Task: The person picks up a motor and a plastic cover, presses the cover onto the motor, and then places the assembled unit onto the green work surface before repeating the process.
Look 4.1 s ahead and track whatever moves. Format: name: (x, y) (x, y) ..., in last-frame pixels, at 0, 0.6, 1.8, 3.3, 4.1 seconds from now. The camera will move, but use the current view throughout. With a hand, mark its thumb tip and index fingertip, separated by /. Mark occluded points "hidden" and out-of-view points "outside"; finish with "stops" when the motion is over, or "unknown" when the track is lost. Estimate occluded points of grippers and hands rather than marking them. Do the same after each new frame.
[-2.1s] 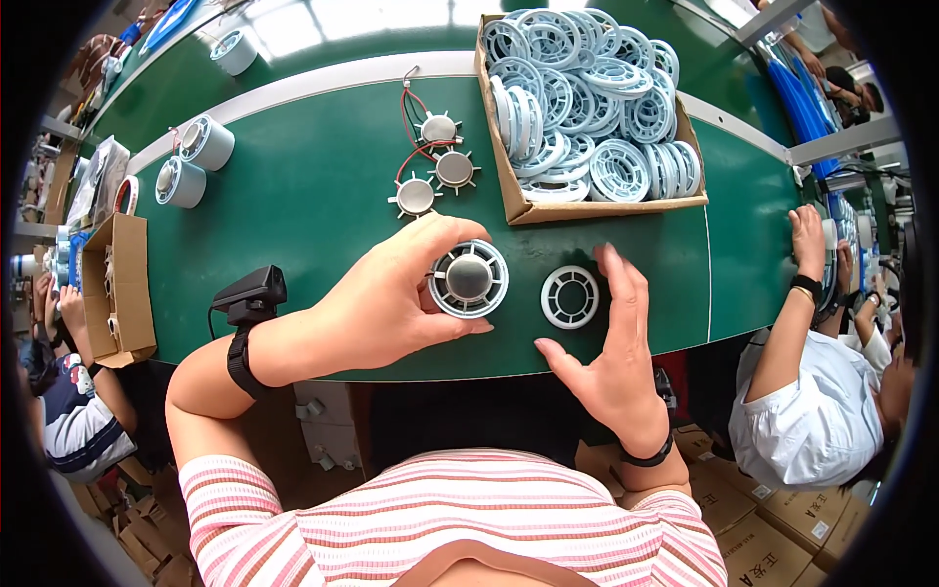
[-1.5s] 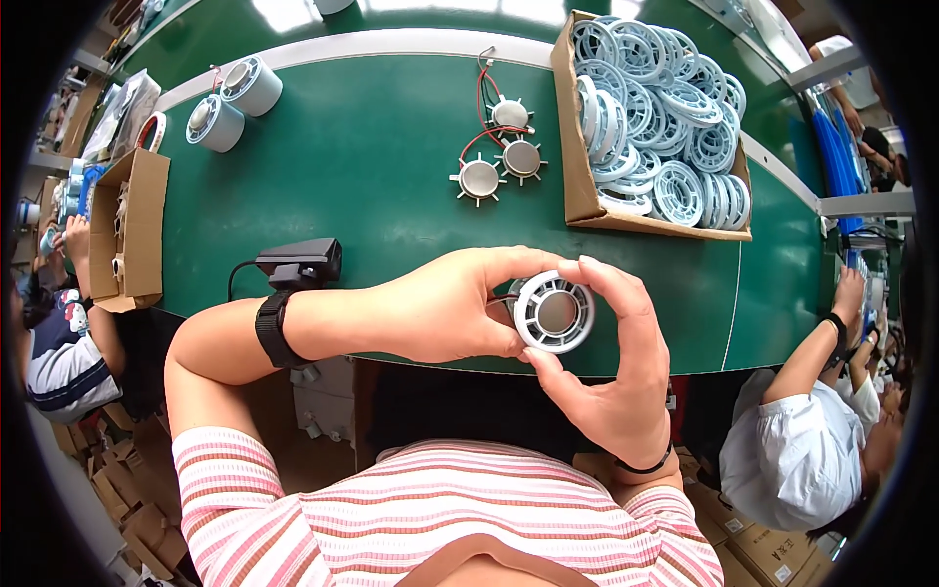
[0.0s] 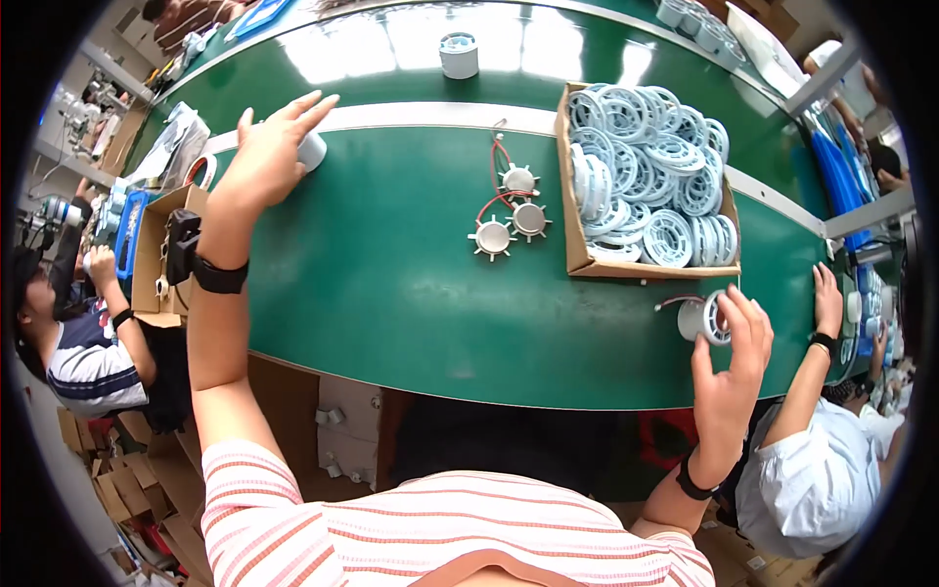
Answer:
pale blue cylindrical motor unit: (307, 148) (423, 247) (529, 322) (535, 342) (727, 302)
round slotted plastic cover: hidden hidden (606, 332) (548, 361) (743, 304)
pale blue cylindrical motor unit: (272, 173) (272, 173) (272, 173) (272, 173) (303, 186)
left hand: (295, 161)/(329, 100) (411, 266)/(433, 207) (506, 371)/(542, 296) (540, 363)/(566, 335) (306, 200)/(311, 157)
right hand: (700, 344)/(713, 300) (667, 218)/(656, 201) (583, 365)/(637, 290) (550, 397)/(546, 323) (723, 303)/(739, 264)

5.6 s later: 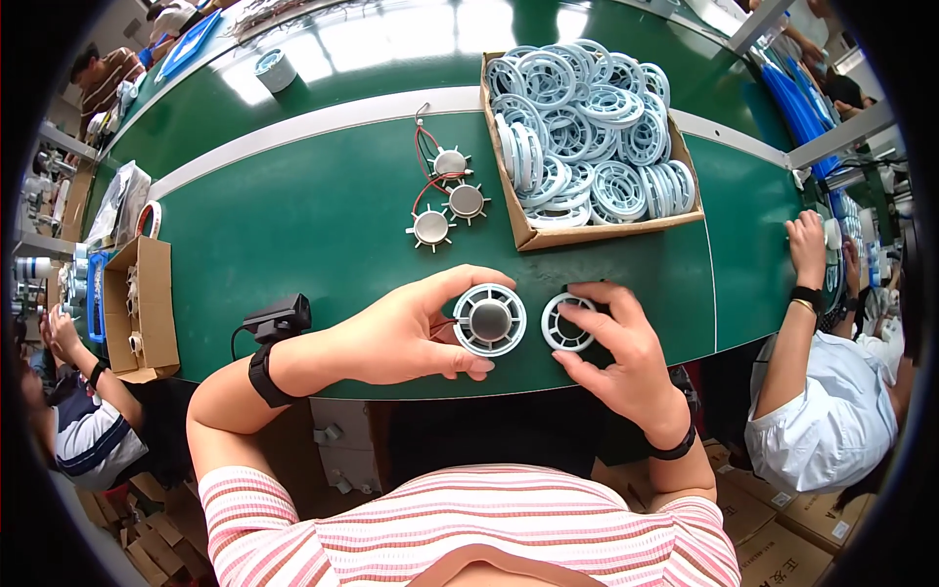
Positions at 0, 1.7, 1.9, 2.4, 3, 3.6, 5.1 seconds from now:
pale blue cylindrical motor unit: (489, 318) (499, 327) (498, 328) (504, 328) (509, 358) (509, 365) (743, 224)
round slotted plastic cover: (569, 321) (511, 334) (513, 334) (515, 365) (514, 394) (515, 405) (755, 221)
left hand: (483, 369)/(508, 291) (499, 347)/(526, 295) (502, 346)/(529, 298) (500, 390)/(543, 302) (493, 410)/(519, 314) (492, 419)/(520, 319) (451, 278)/(471, 251)
right hand: (564, 355)/(565, 306) (495, 374)/(523, 303) (492, 370)/(521, 297) (502, 404)/(543, 275) (498, 429)/(517, 309) (498, 430)/(528, 310) (731, 240)/(771, 210)

